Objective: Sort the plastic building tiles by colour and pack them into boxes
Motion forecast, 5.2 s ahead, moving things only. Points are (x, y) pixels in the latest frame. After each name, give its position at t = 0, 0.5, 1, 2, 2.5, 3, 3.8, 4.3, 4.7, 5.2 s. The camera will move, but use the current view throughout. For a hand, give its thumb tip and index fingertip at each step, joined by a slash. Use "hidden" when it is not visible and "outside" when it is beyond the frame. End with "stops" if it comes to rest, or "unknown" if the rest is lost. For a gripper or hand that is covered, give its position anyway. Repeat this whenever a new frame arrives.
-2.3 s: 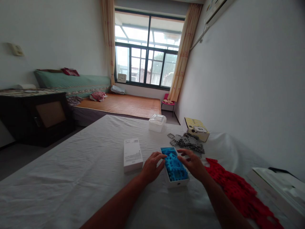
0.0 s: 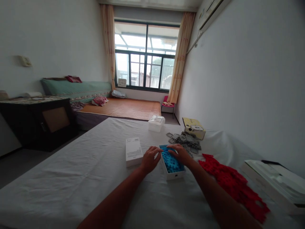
white cardboard box lid: (134, 151) (134, 152) (136, 151) (169, 155) (172, 153) (194, 142) (246, 138) (242, 143) (238, 146) (238, 146)
white box of blue tiles: (172, 163) (172, 163) (172, 163) (172, 163) (171, 162) (190, 151) (243, 146) (240, 150) (236, 154) (236, 154)
left hand: (161, 153)/(165, 152) (122, 158)/(126, 150) (113, 173)/(117, 163) (150, 157)/(155, 153) (150, 156)/(154, 153) (152, 155)/(154, 153) (152, 155)/(153, 154) (152, 155)/(154, 155) (151, 157)/(155, 156) (148, 155)/(154, 151)
right hand: (169, 151)/(167, 147) (143, 172)/(145, 155) (142, 163)/(144, 148) (175, 168)/(173, 156) (172, 173)/(194, 155) (198, 163)/(217, 148) (247, 147)/(268, 143) (248, 144)/(261, 140) (196, 148)/(193, 142) (159, 131)/(160, 124)

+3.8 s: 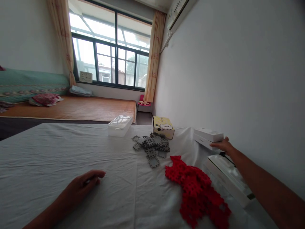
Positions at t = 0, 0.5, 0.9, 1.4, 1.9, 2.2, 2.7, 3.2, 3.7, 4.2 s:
white cardboard box lid: (209, 135) (206, 140) stops
white box of blue tiles: (207, 142) (205, 147) (203, 150) stops
clear plastic container: (120, 128) (120, 128) (120, 128) (120, 128) (114, 135) (100, 179) (81, 221) (81, 221) (81, 221) (108, 206)
clear plastic lid: (121, 122) (121, 122) (121, 122) (121, 122) (116, 128) (109, 163) (119, 168) (87, 142) (35, 187) (43, 185)
left hand: (99, 179)/(104, 176) (99, 179)/(105, 177) (96, 183)/(105, 179) (91, 181)/(102, 172) (89, 179)/(100, 169) (75, 169)/(84, 161) (78, 168)/(89, 162) (45, 170)/(53, 157) (67, 175)/(78, 163) (88, 184)/(101, 177)
right hand: (210, 144)/(225, 137) (211, 141)/(220, 136) (162, 156)/(160, 148) (121, 138)/(122, 128) (115, 140)/(115, 136) (113, 193)/(109, 185) (133, 179)/(129, 167) (107, 131)/(111, 128) (76, 175)/(82, 183) outside

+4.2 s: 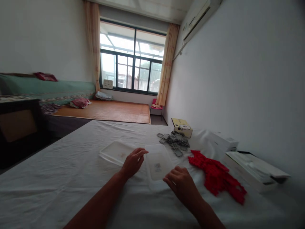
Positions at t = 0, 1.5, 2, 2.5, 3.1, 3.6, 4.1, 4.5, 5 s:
handful of red tiles: hidden (212, 164) (190, 152) (157, 168) (157, 168) (157, 168) (157, 168) hidden hidden
handful of red tiles: hidden hidden hidden (197, 158) (196, 158) (197, 158) (191, 145) (160, 168) (160, 168)
right hand: (165, 180)/(167, 183) (212, 167)/(211, 160) (186, 158)/(186, 149) (192, 162)/(193, 147) (197, 166)/(192, 154) (199, 163)/(195, 153) (188, 151)/(187, 145) (166, 157)/(164, 147) (209, 169)/(211, 155)

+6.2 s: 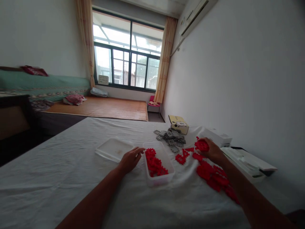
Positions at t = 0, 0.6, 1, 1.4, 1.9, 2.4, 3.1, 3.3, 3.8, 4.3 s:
handful of red tiles: (202, 145) (152, 156) (155, 158) (155, 158) (155, 158) (155, 158) hidden hidden hidden hidden
handful of red tiles: (183, 156) (183, 156) (183, 156) (180, 157) (180, 160) (178, 149) hidden hidden hidden hidden
handful of red tiles: hidden hidden hidden hidden hidden (220, 178) (217, 176) (216, 175) (208, 166) (208, 163)
right hand: (198, 151)/(198, 142) (157, 156)/(153, 152) (175, 145)/(175, 143) (179, 160)/(181, 151) (180, 166)/(177, 158) (177, 149)/(177, 148) (215, 187)/(217, 167) (215, 185)/(219, 166) (209, 173)/(206, 164) (213, 170)/(210, 164)

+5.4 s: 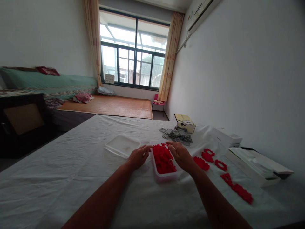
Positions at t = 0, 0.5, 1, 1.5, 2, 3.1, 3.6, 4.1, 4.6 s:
handful of red tiles: (237, 188) (228, 178) (205, 160) hidden hidden hidden hidden hidden hidden
handful of red tiles: (203, 162) (203, 162) (203, 162) (203, 162) (204, 157) (207, 156) (174, 148) (162, 160) hidden
right hand: (169, 147)/(165, 143) (222, 178)/(227, 170) (200, 160)/(199, 156) (188, 151)/(190, 146) (200, 158)/(202, 155) (206, 160)/(206, 152) (171, 149)/(171, 141) (165, 162)/(162, 163) (213, 165)/(213, 163)

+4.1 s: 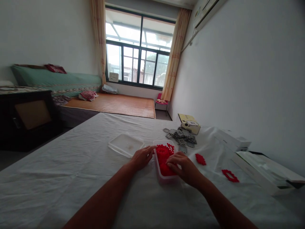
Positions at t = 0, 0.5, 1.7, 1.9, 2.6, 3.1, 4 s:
clear plastic lid: (126, 145) (126, 145) (126, 145) (127, 147) (166, 147) (173, 149) (170, 159)
red frame tile: (230, 176) (222, 168) hidden hidden hidden hidden hidden
left hand: (152, 153)/(158, 147) (152, 153)/(158, 147) (141, 153)/(140, 152) (139, 160)/(139, 157) (160, 150)/(161, 148) (161, 159)/(163, 153) (158, 132)/(157, 134)
right hand: (170, 163)/(166, 165) (219, 170)/(219, 166) (186, 168)/(181, 158) (189, 184)/(181, 173) (200, 195)/(192, 187) (194, 197)/(187, 191) (183, 160)/(181, 159)

